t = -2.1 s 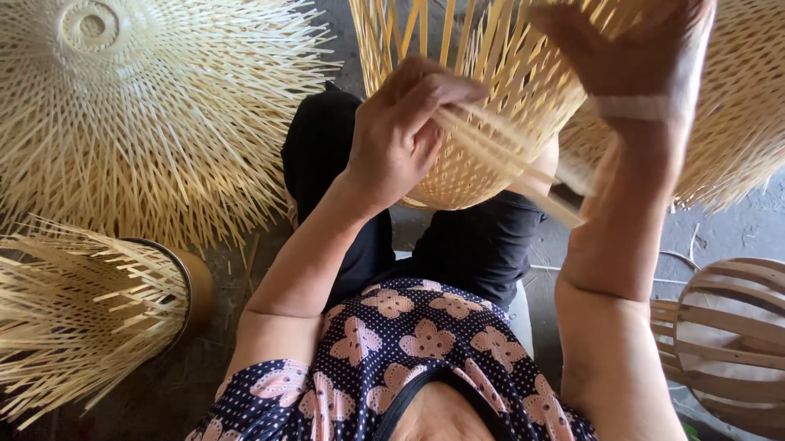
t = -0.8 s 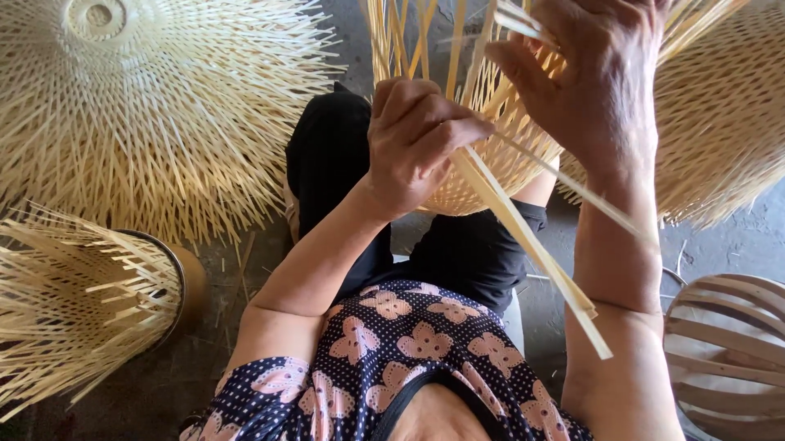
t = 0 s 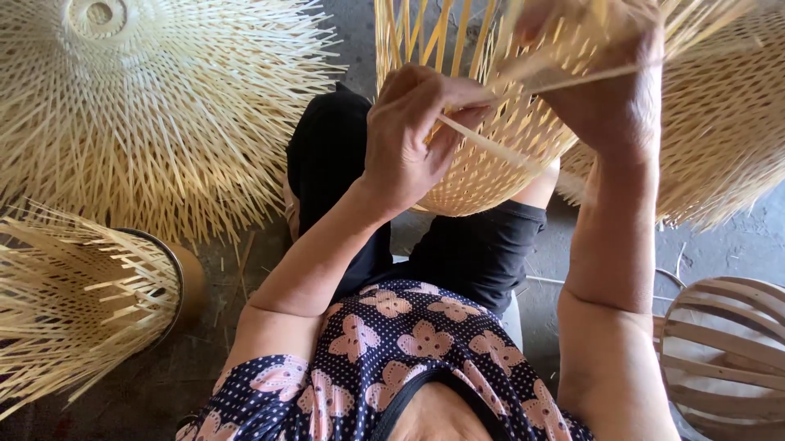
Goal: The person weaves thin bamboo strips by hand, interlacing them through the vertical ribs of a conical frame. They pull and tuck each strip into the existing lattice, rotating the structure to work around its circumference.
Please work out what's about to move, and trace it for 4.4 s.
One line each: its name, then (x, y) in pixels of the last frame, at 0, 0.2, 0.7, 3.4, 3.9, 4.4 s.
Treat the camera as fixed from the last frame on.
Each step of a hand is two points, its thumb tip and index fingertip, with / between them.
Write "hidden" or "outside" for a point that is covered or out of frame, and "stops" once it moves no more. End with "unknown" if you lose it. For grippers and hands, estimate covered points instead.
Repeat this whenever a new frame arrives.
left hand: (487, 109)/(480, 95) (487, 114)/(478, 103) (485, 116)/(474, 90) (474, 75)/(465, 41) (465, 105)/(467, 74) (463, 110)/(466, 107)
right hand: (505, 58)/(533, 36) (505, 72)/(527, 31) (608, 39)/(630, 40) (532, 36)/outside unknown

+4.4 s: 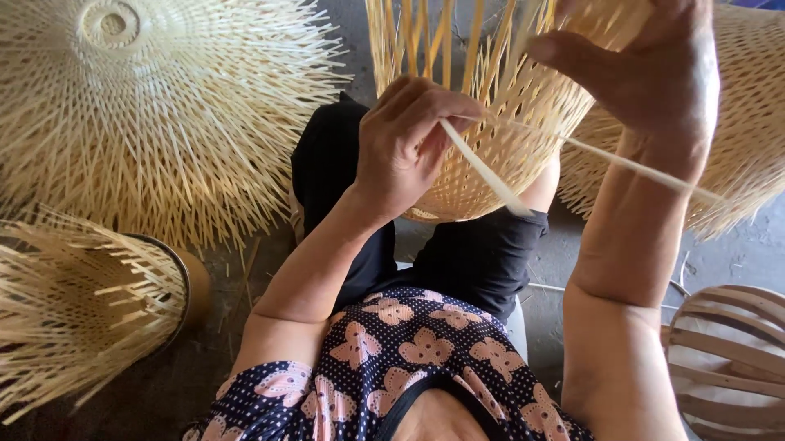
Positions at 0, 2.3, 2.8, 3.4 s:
left hand: (471, 115)/(474, 112) (485, 112)/(492, 77) (473, 115)/(483, 110) (476, 116)/(475, 116)

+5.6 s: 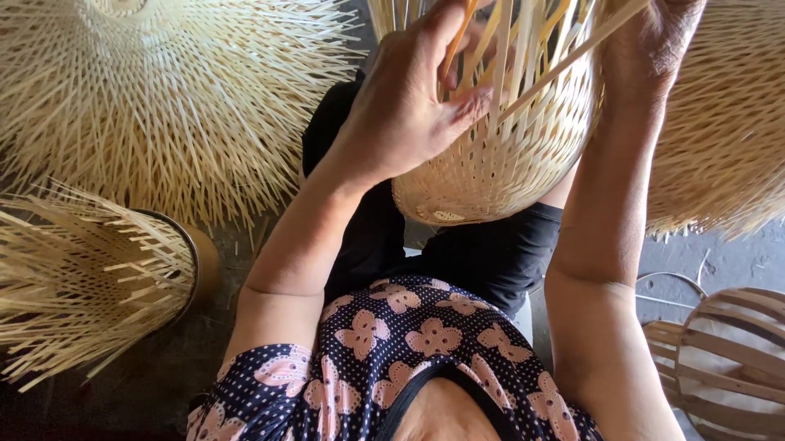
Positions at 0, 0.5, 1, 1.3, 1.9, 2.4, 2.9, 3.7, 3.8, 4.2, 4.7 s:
partly woven conical bamboo basket: (493, 108) (509, 107) (525, 99) (516, 103) (502, 103) (500, 104) (505, 102) (502, 98) (500, 100) (505, 99) (512, 100)
left hand: (498, 85)/outside (515, 98)/(503, 60) (510, 105)/(509, 81) (518, 129)/(519, 85) (512, 122)/(512, 121) (512, 123)/(508, 103) (507, 127)/(510, 113) (508, 125)/(499, 100) (501, 120)/(495, 97) stops

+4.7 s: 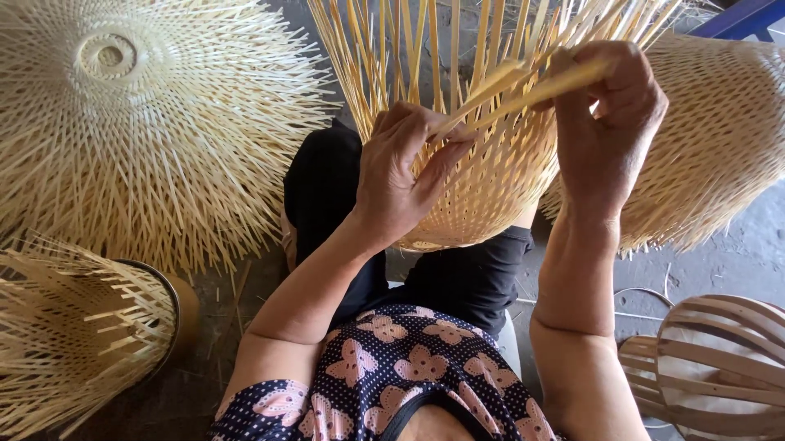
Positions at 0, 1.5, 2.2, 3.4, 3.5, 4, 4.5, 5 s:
left hand: (469, 147)/(463, 132) (465, 148)/(459, 137) (478, 149)/(475, 131) (487, 164)/(495, 163) (480, 156)/(487, 153) (470, 146)/(474, 133) (467, 154)/(476, 138) (470, 155)/(475, 140)
right hand: (562, 61)/(564, 77) (570, 21)/(593, 57) (644, 35)/(653, 47) (492, 91)/(508, 76) (491, 110)/(510, 93) (529, 77)/(548, 76) (579, 30)/(592, 91) (596, 46)/(604, 69)

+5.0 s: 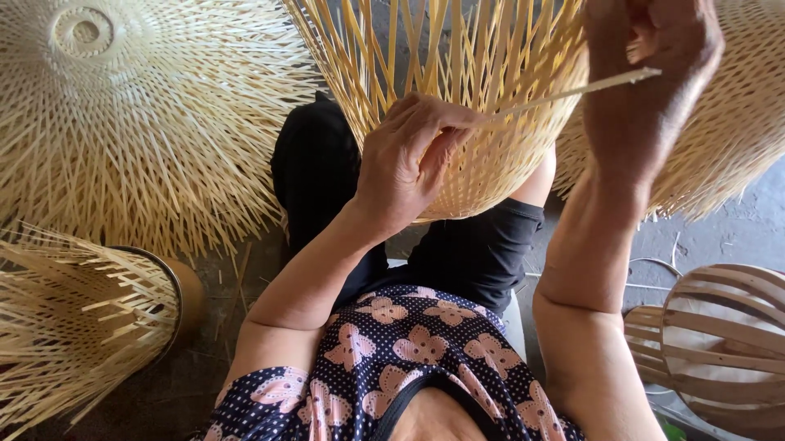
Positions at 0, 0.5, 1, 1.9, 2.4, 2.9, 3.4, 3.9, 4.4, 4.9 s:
partly woven conical bamboo basket: (460, 110) (458, 110) (459, 115) (457, 111) (424, 113) (419, 112) (428, 112) (434, 112) (435, 109) (428, 108)
left hand: (468, 132)/(474, 116) (471, 134)/(480, 132) (468, 124)/(468, 117) (428, 89)/(413, 44) (413, 106)/(391, 71) (415, 114)/(397, 65) (425, 106)/(405, 66) (430, 116)/(419, 102) (456, 129)/(452, 127) (456, 138)/(459, 130)
right hand: (606, 8)/(614, 34) (508, 36)/(533, 17) (499, 90)/(521, 58) (509, 51)/(536, 59) (483, 25)/(516, 38) (475, 21)/(508, 39) (480, 24)/(505, 33) (485, 28)/(505, 46) (483, 26)/(497, 6) (452, 69)/(470, 39)

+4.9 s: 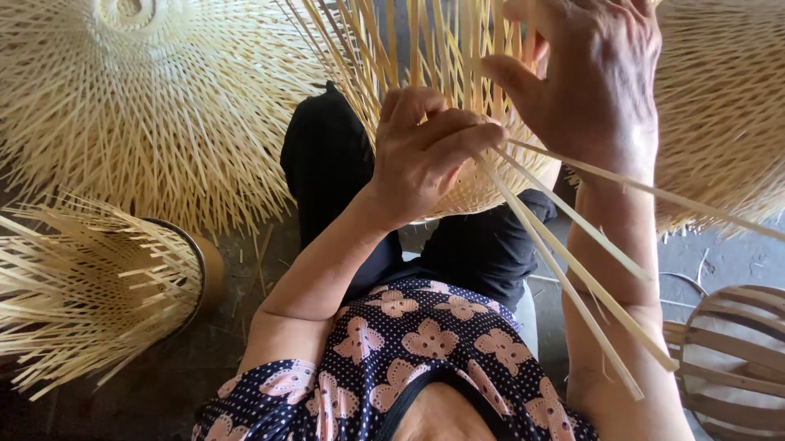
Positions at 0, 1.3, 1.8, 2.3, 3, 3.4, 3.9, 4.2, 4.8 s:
partly woven conical bamboo basket: (466, 108) (467, 113) (471, 110) (487, 112) stops
left hand: (493, 141)/(497, 133) (477, 132)/(474, 116) (473, 127)/(464, 120) (528, 114)/(525, 100) (499, 123)/(540, 115) (516, 128)/(515, 113) (504, 115)/(493, 99) (453, 88)/(424, 34) (488, 123)/(472, 93)
right hand: (495, 68)/(517, 39) (485, 80)/(507, 55) (535, 47)/(538, 54) (592, 17)/(616, 18) (542, 44)/(558, 38) (509, 74)/(549, 46) (549, 49)/(583, 26) (541, 36)/(583, 18) (542, 38)/(564, 25)

